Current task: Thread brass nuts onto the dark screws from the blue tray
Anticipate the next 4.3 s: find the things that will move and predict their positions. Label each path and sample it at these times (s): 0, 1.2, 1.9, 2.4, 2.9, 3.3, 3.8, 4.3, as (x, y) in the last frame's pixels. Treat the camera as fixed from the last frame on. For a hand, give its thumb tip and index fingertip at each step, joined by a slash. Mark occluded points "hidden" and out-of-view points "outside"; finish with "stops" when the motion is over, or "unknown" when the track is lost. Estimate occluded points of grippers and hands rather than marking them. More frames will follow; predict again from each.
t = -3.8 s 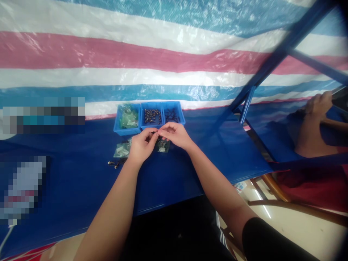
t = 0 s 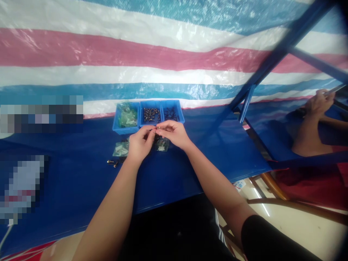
left hand: (155, 132)/(155, 129) (154, 131)/(155, 130) (155, 132)/(155, 130) (154, 131)/(154, 129) (154, 132)/(154, 127) (154, 131)/(155, 129) (150, 129)/(152, 128) (148, 128)/(151, 128)
right hand: (157, 132)/(157, 128) (156, 132)/(156, 127) (157, 132)/(156, 127) (157, 132)/(156, 126) (157, 132)/(156, 127) (157, 132)/(156, 127) (158, 132)/(158, 129) (159, 129)/(160, 118)

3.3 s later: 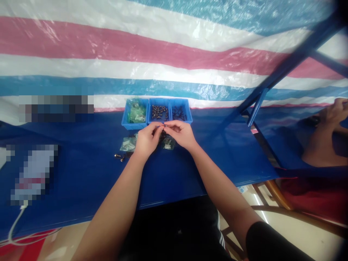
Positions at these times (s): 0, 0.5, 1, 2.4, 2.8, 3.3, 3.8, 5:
small brass nut: hidden hidden hidden hidden (163, 133) (165, 129) (166, 125) (166, 125)
right hand: (165, 130)/(164, 125) (166, 129)/(166, 127) (167, 126)/(168, 116) (167, 140)/(163, 139) (166, 136)/(164, 137) (170, 124)/(165, 121) (166, 127)/(167, 124) (167, 128)/(165, 124)

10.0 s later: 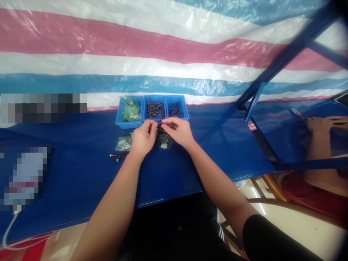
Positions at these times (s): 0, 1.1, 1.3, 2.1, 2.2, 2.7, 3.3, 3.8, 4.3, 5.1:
small brass nut: (162, 123) (162, 123) (162, 123) (162, 123) (161, 123) (161, 122) (162, 123) (163, 122) (178, 113) hidden
left hand: (156, 125)/(156, 127) (158, 126)/(157, 123) (158, 126)/(158, 124) (162, 130)/(161, 122) (162, 129)/(162, 122) (158, 126)/(159, 121) (158, 126)/(157, 121) (158, 126)/(157, 122) (157, 126)/(157, 122) (154, 125)/(155, 122)
right hand: (163, 126)/(162, 123) (164, 125)/(163, 122) (164, 125)/(162, 122) (162, 124)/(162, 124) (162, 125)/(162, 126) (163, 124)/(162, 123) (164, 125)/(163, 123) (164, 125)/(162, 123) (178, 114)/(177, 113) (164, 134)/(159, 131)

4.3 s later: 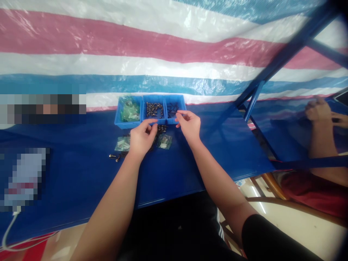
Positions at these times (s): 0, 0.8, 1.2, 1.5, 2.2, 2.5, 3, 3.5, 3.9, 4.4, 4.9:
right hand: (177, 113)/(176, 112) (164, 134)/(158, 131) (161, 136)/(158, 136) (162, 128)/(161, 128) (161, 125)/(160, 121) stops

